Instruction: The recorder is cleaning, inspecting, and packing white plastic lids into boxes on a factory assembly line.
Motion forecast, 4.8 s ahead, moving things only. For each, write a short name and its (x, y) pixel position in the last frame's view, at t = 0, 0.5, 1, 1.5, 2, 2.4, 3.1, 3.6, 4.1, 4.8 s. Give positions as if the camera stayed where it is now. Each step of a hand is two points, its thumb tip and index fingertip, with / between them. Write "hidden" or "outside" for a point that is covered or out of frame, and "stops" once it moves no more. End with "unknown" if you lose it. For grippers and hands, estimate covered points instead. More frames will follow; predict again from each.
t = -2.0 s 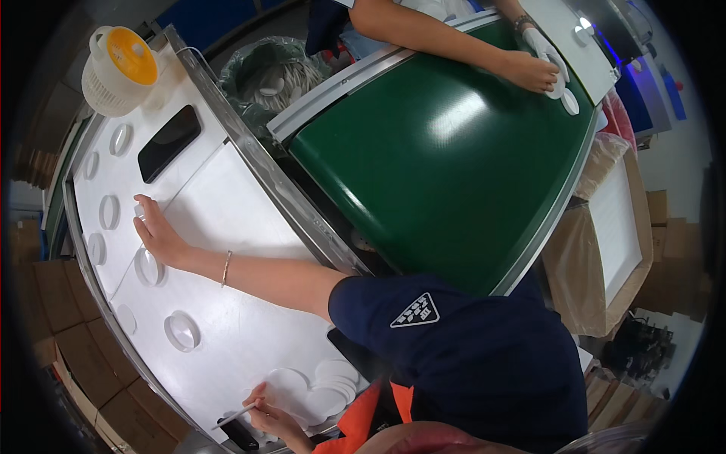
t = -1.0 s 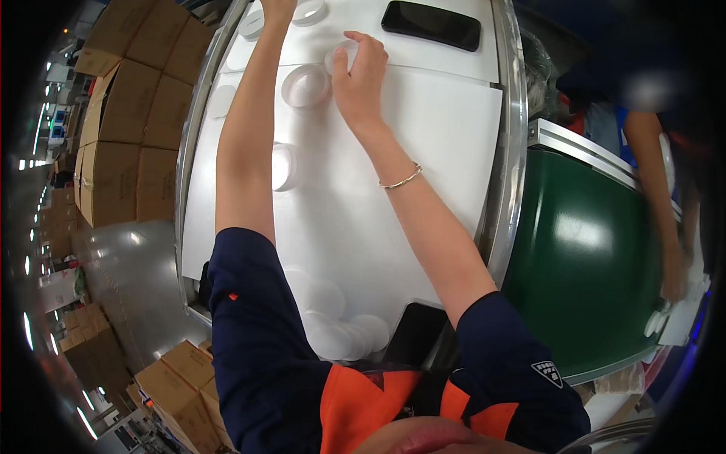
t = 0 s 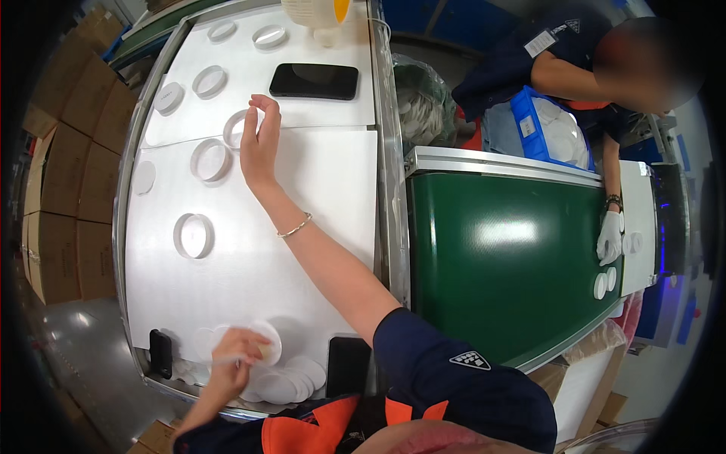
white stick with yellowish sticky tip: (240, 356) (246, 341) (290, 104) (286, 98) (239, 114) (224, 123) (233, 114) (252, 110) (256, 110) (258, 106)
white plastic lid: (270, 36) (270, 36) (270, 36) (229, 61) (202, 157) (202, 167) (207, 161) (199, 180) (224, 188) (211, 162)
thin white liner disc: (262, 343) (263, 365) (257, 357) (257, 357) (257, 357) (257, 357) (257, 357) (257, 357) (257, 357) hidden
thin white liner disc: hidden hidden hidden hidden (207, 157) (204, 166) (206, 160) (217, 151) (217, 146) (249, 331)
left hand: (259, 350)/(255, 359) (250, 355)/(260, 355) (257, 60)/(261, 62) (221, 82)/(226, 76) (191, 174)/(194, 165) (221, 184)/(203, 130) (229, 182)/(194, 125) (224, 194)/(185, 143) (240, 208)/(215, 165) (215, 283)/(220, 268)
right hand: (252, 110)/(254, 100) (251, 111)/(254, 100) (286, 97)/(270, 101) (288, 94)/(274, 90) (230, 111)/(222, 134) (213, 127)/(212, 142) (225, 117)/(221, 133) (246, 106)/(231, 127) (268, 93)/(246, 116) (264, 92)/(247, 118)

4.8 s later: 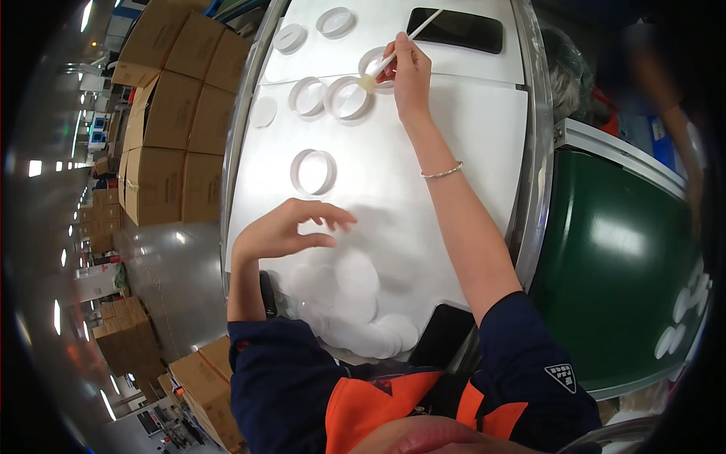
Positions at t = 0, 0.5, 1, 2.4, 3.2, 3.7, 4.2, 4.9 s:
white stick with yellowish sticky tip: (400, 48) (400, 46) (412, 44) (400, 49) (402, 49) (418, 33) (404, 48) (393, 51)
white plastic lid: (290, 39) (289, 40) (313, 49) (331, 64) stops
white plastic lid: hidden hidden hidden (331, 48) (349, 25) (395, 114) (505, 386) hidden
left hand: (333, 221)/(343, 206) (302, 36)/(273, 31) (313, 48)/(324, 41) (340, 28)/(328, 12) (356, 32)/(345, 14) (392, 73)/outside (503, 395)/(541, 448) (366, 258)/(384, 246)
right hand: (406, 33)/(388, 58) (397, 36)/(382, 52) (400, 35)/(379, 40) (394, 39)/(378, 58) (394, 41)/(381, 58) (390, 44)/(376, 61) (400, 44)/(385, 58) (387, 43)/(374, 59)

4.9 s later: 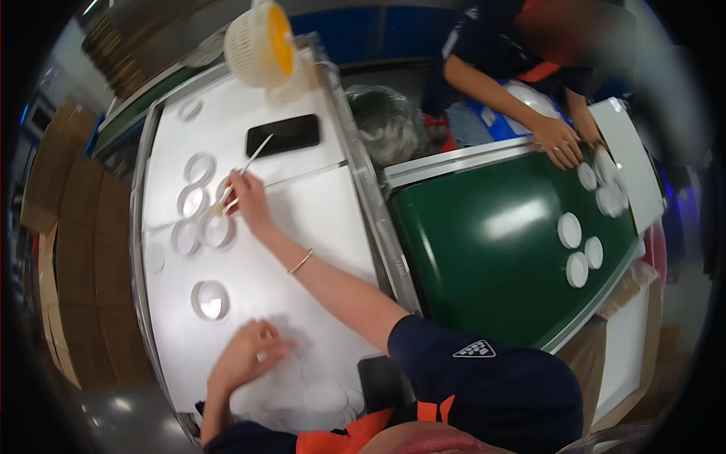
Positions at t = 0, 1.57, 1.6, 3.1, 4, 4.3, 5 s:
white stick with yellowish sticky tip: (243, 173) (270, 162) (267, 161) outside (275, 240) (306, 334) (358, 347)
white plastic lid: (191, 110) (191, 110) (191, 110) outside (279, 427) (243, 334) hidden
left hand: (283, 354)/(292, 338) (214, 130)/(207, 123) (206, 133)/(197, 126) outside (295, 388)/(263, 387) (256, 303)/(230, 300) (329, 361)/(315, 340)
right hand: (236, 167)/(230, 184) (260, 158)/(251, 172) (257, 159)/(248, 174) (385, 444)/(375, 439) (276, 240)/(283, 242) (313, 326)/(318, 326) (344, 324)/(342, 325)

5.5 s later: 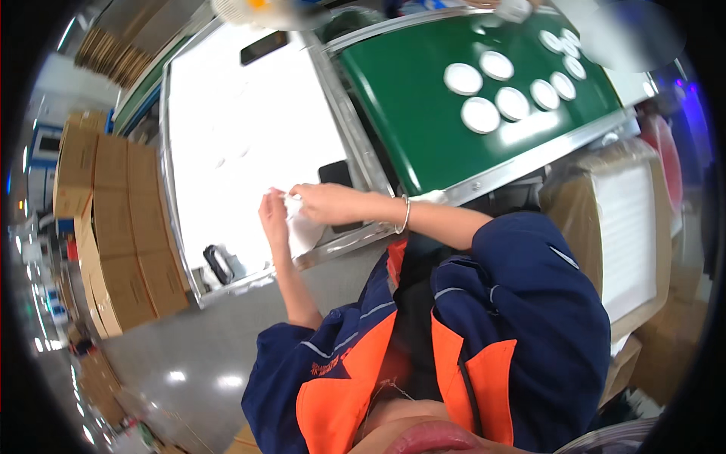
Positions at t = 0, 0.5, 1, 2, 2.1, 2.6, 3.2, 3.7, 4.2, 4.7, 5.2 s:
white stick with yellowish sticky tip: (288, 197) (216, 211) stops
bunch of four white +WIS+ lids: hidden (481, 88) (479, 74) (474, 51) (469, 48) (468, 61) (618, 200) (630, 220) (630, 219) (625, 211) (619, 212)
bunch of three white +WIS+ lids: hidden hidden hidden (534, 102) (530, 100) (580, 148) (622, 273) (620, 278) (621, 275) (622, 271) (632, 274)
left hand: (271, 192)/(279, 191) (296, 167)/(283, 160) (463, 99)/(480, 80) (472, 55)/(482, 40) (472, 54)/(488, 43) (471, 62)/(482, 59) (613, 181)/(623, 190) (623, 200)/(632, 210) (624, 202)/(632, 208) (620, 192)/(628, 199) (611, 187)/(622, 190)
right hand: (308, 209)/(300, 194) (535, 102)/(553, 87) (504, 109)/(505, 88) (532, 109)/(533, 95) (532, 109)/(530, 97) (586, 158)/(587, 147) (623, 282)/(625, 271) (620, 288)/(623, 277) (623, 284)/(625, 272) (623, 281)/(625, 269) (632, 288)/(635, 268)

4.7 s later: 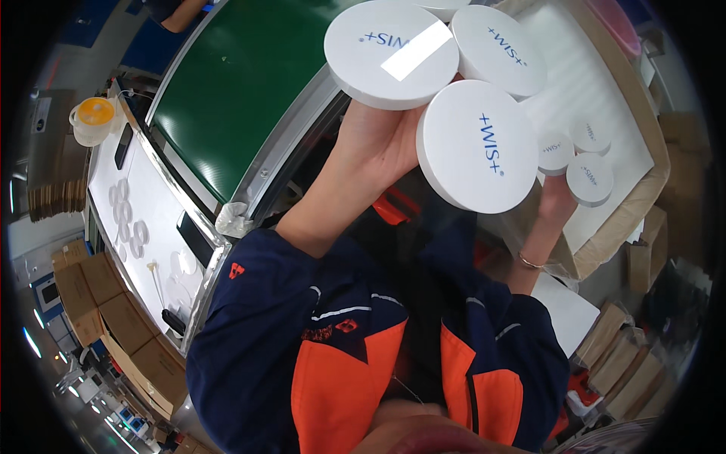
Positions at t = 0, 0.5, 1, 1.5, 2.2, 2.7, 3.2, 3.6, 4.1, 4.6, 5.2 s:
bunch of four white +WIS+ lids: (454, 74) (435, 81) (382, 75) (376, 79) (446, 95) (449, 104) (450, 111) (442, 111) (443, 111) (487, 128) (572, 127)
bunch of three white +WIS+ lids: (577, 155) (585, 164) (598, 181) (608, 190) (599, 188) (641, 218) (635, 213) (636, 220) (628, 215) (578, 184) (576, 216)
left hand: (399, 54)/(445, 50) (363, 63)/(415, 46) (327, 86)/(387, 62) (319, 83)/(374, 56) (315, 95)/(380, 65) (429, 95)/(475, 81) (436, 110)/(477, 84) (423, 104)/(468, 91) (428, 108)/(465, 94) (425, 114)/(480, 114) (579, 117)/(586, 104)
right hand: (584, 171)/(583, 151) (592, 184)/(584, 148) (597, 199)/(595, 161) (602, 201)/(602, 166) (599, 186)/(601, 183) (630, 242)/(636, 207) (622, 240)/(630, 205) (621, 245)/(627, 207) (616, 239)/(623, 197) (579, 187)/(584, 181) (570, 221)/(577, 218)

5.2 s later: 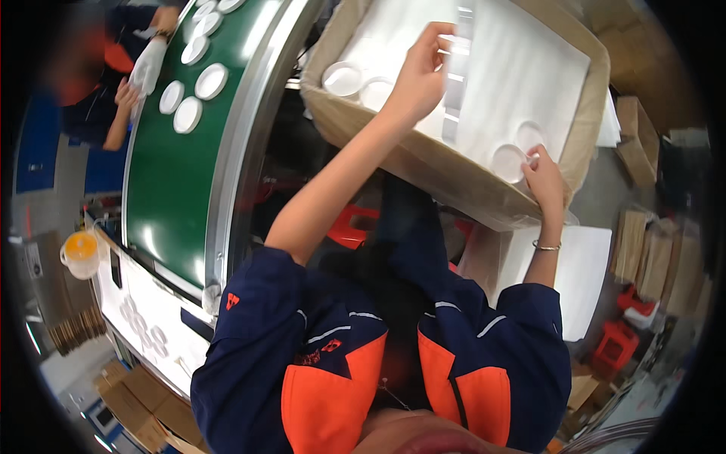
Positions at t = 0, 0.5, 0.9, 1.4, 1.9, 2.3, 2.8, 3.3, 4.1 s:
bunch of four white +WIS+ lids: (456, 77) (463, 111) (439, 110) stops
white +WIS+ lid: hidden hidden (510, 86) (363, 126) (273, 153) (298, 167) (332, 182) (326, 194) (328, 194)
left hand: (457, 63)/(459, 45) (491, 123)/(483, 110) (486, 76)/(491, 85) (296, 164)/(335, 108) (234, 186)/(253, 152) (314, 212)/(305, 197) (340, 211)/(308, 198) (336, 215)/(303, 198) (345, 210)/(302, 176)
right hand: (526, 165)/(533, 157) (529, 164)/(535, 157) (512, 160)/(518, 153) (457, 102)/(464, 79) (438, 122)/(447, 95) (318, 225)/(326, 115) (330, 231)/(320, 137) (328, 243)/(317, 156) (333, 243)/(324, 144)

